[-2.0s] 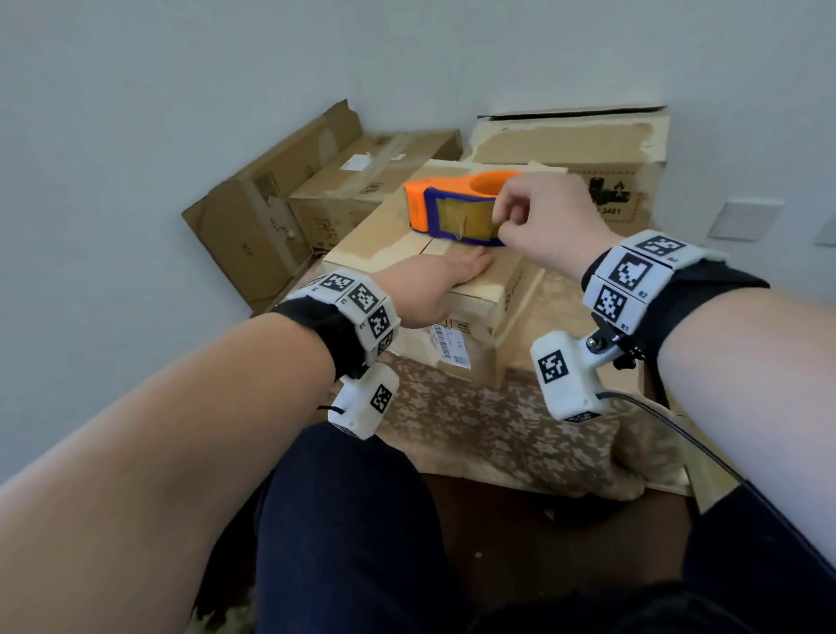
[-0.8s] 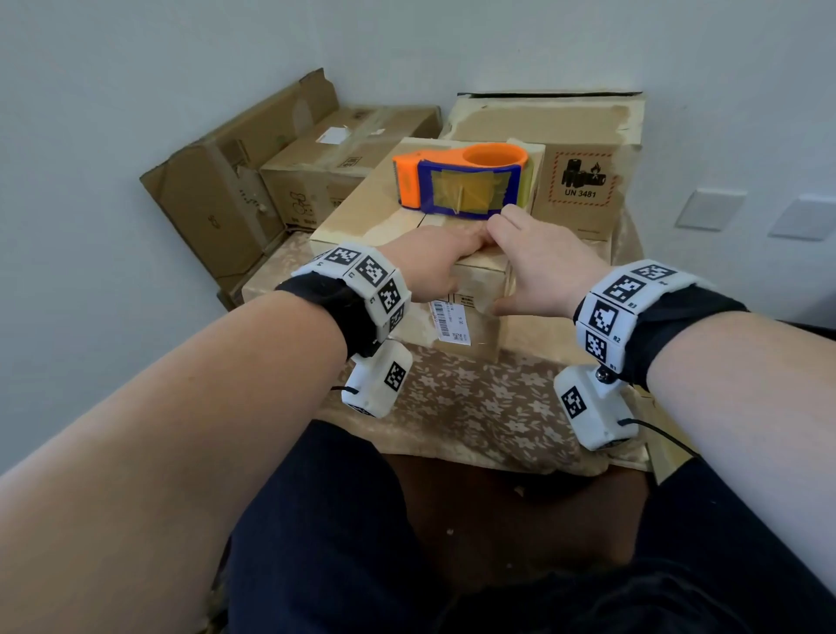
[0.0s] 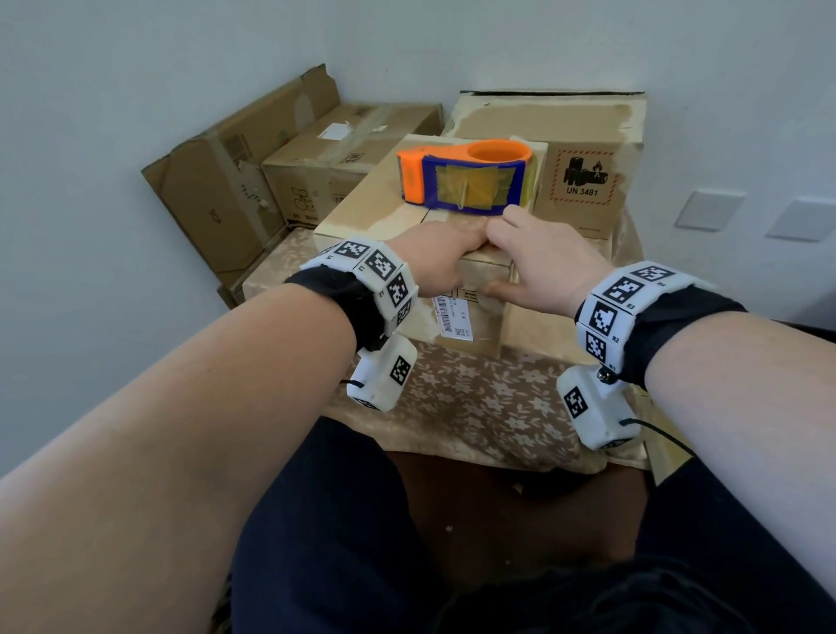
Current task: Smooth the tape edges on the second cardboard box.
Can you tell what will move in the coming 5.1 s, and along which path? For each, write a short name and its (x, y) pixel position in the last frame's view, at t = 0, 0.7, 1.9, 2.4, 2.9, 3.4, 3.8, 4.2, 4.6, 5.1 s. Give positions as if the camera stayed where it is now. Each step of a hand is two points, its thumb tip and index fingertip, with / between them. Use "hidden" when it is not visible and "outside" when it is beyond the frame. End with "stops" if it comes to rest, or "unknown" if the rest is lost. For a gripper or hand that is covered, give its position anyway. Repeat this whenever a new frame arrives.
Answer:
cardboard PICO box with shipping labels: (427, 238) (446, 246) (471, 260) (473, 255) (465, 255) (467, 254) (467, 254) (465, 253) stops
orange and blue tape dispenser: (465, 177) (465, 177) (499, 183) (490, 185) stops
left hand: (464, 271)/(492, 230) (495, 276)/(508, 250) (350, 236)/(388, 224) (349, 296)/(382, 226) (362, 307)/(380, 227) (367, 309)/(380, 236) (369, 300)/(378, 228) (375, 287)/(381, 222) (381, 280)/(387, 227) (369, 276)/(398, 245)
right hand: (482, 291)/(491, 247) (520, 288)/(531, 268) (551, 267)/(571, 266) (397, 298)/(403, 258) (368, 271)/(398, 248) (364, 266)/(395, 245) (364, 266)/(397, 250) (363, 265)/(401, 252) (366, 274)/(403, 253) (382, 286)/(401, 250)

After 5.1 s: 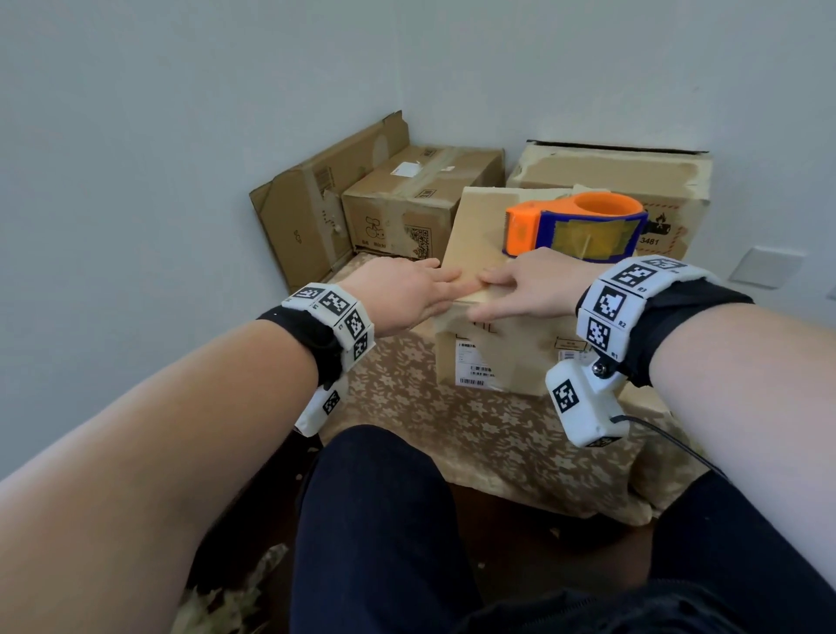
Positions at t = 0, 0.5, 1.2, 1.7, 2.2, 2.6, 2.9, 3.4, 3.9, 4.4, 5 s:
left hand: (454, 300)/(480, 275) (495, 291)/(501, 263) (495, 301)/(501, 261) (486, 303)/(495, 265) (480, 315)/(487, 260) (456, 320)/(483, 259) (468, 312)/(484, 261) (439, 318)/(475, 259) (531, 295)/(515, 276) (539, 303)/(536, 263) (542, 314)/(536, 265)
right hand: (466, 310)/(478, 280) (520, 284)/(524, 284) (497, 304)/(505, 283) (489, 309)/(511, 280) (489, 313)/(508, 285) (487, 311)/(506, 286) (488, 311)/(504, 281) (488, 315)/(498, 271) (550, 281)/(553, 283) (548, 295)/(549, 275) (545, 311)/(552, 284)

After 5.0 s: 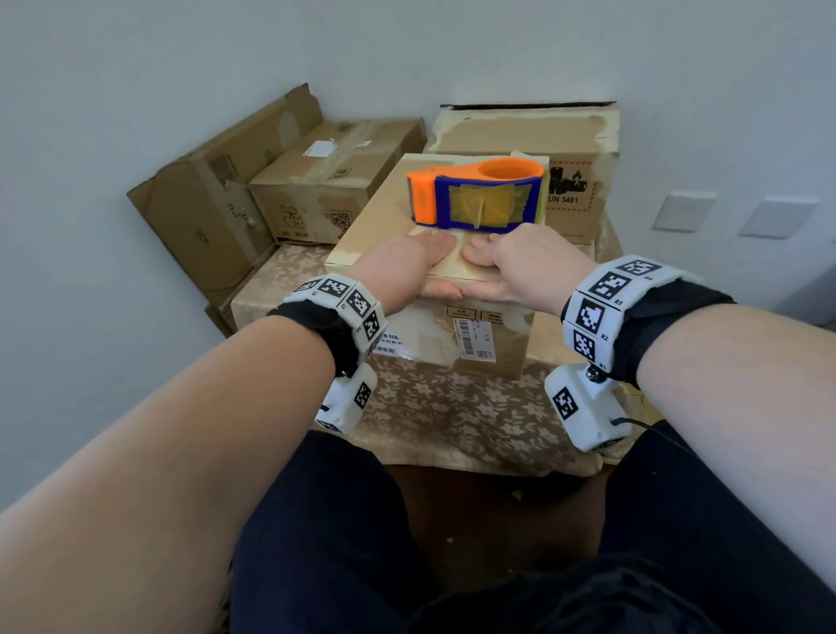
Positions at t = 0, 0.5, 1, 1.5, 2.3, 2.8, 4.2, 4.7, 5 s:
cardboard PICO box with shipping labels: (444, 265) (444, 266) (447, 264) (448, 262) (444, 262) (444, 262) (457, 273) (458, 272) (487, 272)
orange and blue tape dispenser: (477, 195) (477, 195) (477, 195) (477, 195) (477, 195) (477, 195) (472, 212) (471, 213) (487, 217)
left hand: (459, 291)/(450, 239) (494, 281)/(473, 254) (494, 291)/(494, 229) (498, 279)/(496, 230) (446, 283)/(452, 232) (379, 275)/(393, 232) (447, 264)/(383, 258) (444, 272)/(391, 261) (439, 271)/(389, 263)
right hand: (459, 287)/(467, 258) (496, 279)/(506, 246) (500, 291)/(505, 240) (503, 285)/(495, 236) (506, 279)/(498, 242) (505, 284)/(499, 250) (551, 213)/(560, 216) (540, 206)/(571, 174) (568, 210)/(602, 191)

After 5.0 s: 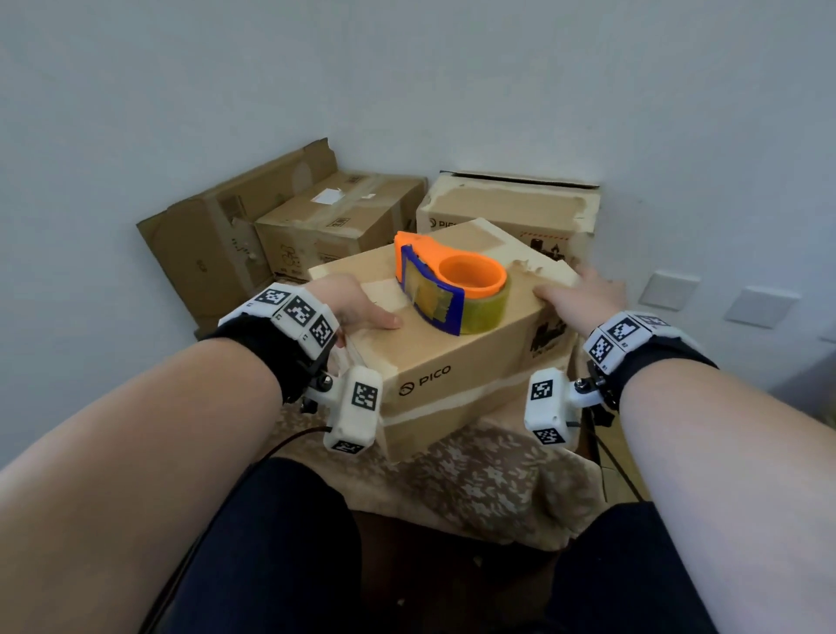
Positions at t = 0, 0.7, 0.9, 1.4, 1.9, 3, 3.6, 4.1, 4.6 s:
cardboard PICO box with shipping labels: (447, 335) (507, 347) (486, 346) (478, 346) (471, 345) (448, 333) stops
orange and blue tape dispenser: (452, 284) (489, 294) (444, 275) (427, 263) (427, 258) (420, 240) (473, 219) (524, 236) (498, 275)
left hand: (402, 329)/(361, 315) (397, 345)/(403, 285) (396, 321)/(377, 311) (455, 346)/(413, 327) (433, 353)/(419, 303) (407, 269)/(405, 264) (415, 189)/(420, 210) (488, 237)/(498, 257) (438, 209)/(440, 240)
right hand: (530, 286)/(570, 270) (611, 347)/(628, 375) (553, 372)/(565, 413) (558, 312)/(578, 312) (519, 370)/(563, 307) (474, 289)/(493, 303) (534, 226)/(518, 250) (558, 157)/(511, 229) (515, 195)/(498, 251)

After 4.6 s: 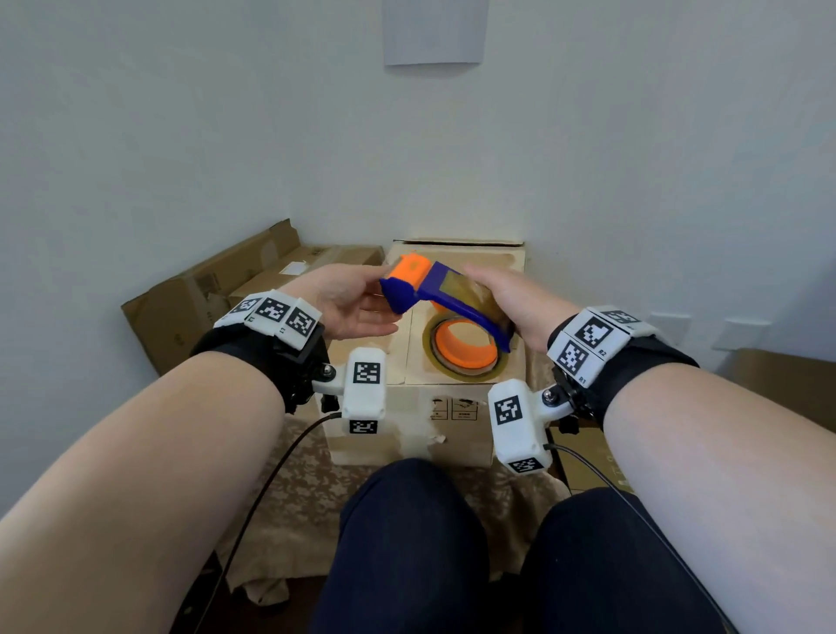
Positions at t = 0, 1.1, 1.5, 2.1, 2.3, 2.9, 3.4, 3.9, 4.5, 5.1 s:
orange and blue tape dispenser: (452, 316) (416, 342) (414, 358) (412, 360) (412, 362) (402, 367) (379, 374) (376, 382) stops
left hand: (401, 272)/(404, 295) (298, 344)/(299, 355) (308, 365)/(303, 377) (307, 373)/(304, 388) (307, 377)/(303, 391) (311, 388)/(308, 401) (318, 385)/(317, 390) (312, 385)/(317, 392) (312, 399)/(311, 410) (286, 359)/(318, 374)
right hand: (456, 258)/(449, 299) (404, 296)/(422, 318) (389, 315)/(410, 332) (383, 322)/(412, 339) (380, 325)/(411, 342) (399, 330)/(405, 348) (377, 399)/(327, 348) (370, 378)/(318, 372) stops

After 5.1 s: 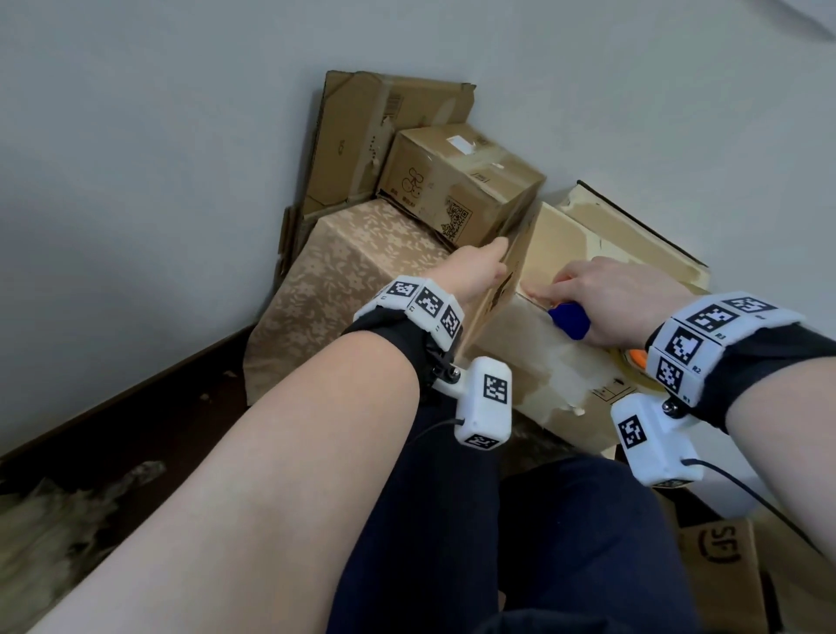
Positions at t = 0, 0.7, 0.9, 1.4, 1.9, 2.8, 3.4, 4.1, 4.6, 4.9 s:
cardboard PICO box with shipping labels: (572, 333) (572, 333) (572, 333) (566, 320) (567, 319) (568, 316) (568, 312) (588, 320) stops
orange and blue tape dispenser: (580, 324) (578, 321) (594, 317) (622, 304) (641, 307) (695, 343) (690, 339) (714, 355) (753, 403) (750, 403)
left hand: (505, 246)/(513, 280) (559, 330)/(534, 289) (526, 332)/(546, 281) (518, 285)/(525, 268) (521, 294)/(519, 275) (516, 288)/(534, 249) (529, 298)/(536, 277) (558, 341)/(591, 283) (558, 345)/(587, 285) (566, 359)/(597, 300)
right hand: (568, 322)/(515, 285) (572, 323)/(522, 286) (567, 347)/(541, 286) (650, 256)/(631, 275) (667, 261)/(672, 293) (703, 303)/(719, 328) (692, 300)/(715, 326) (719, 316)/(743, 349) (766, 368)/(755, 388) (762, 371)/(757, 390)

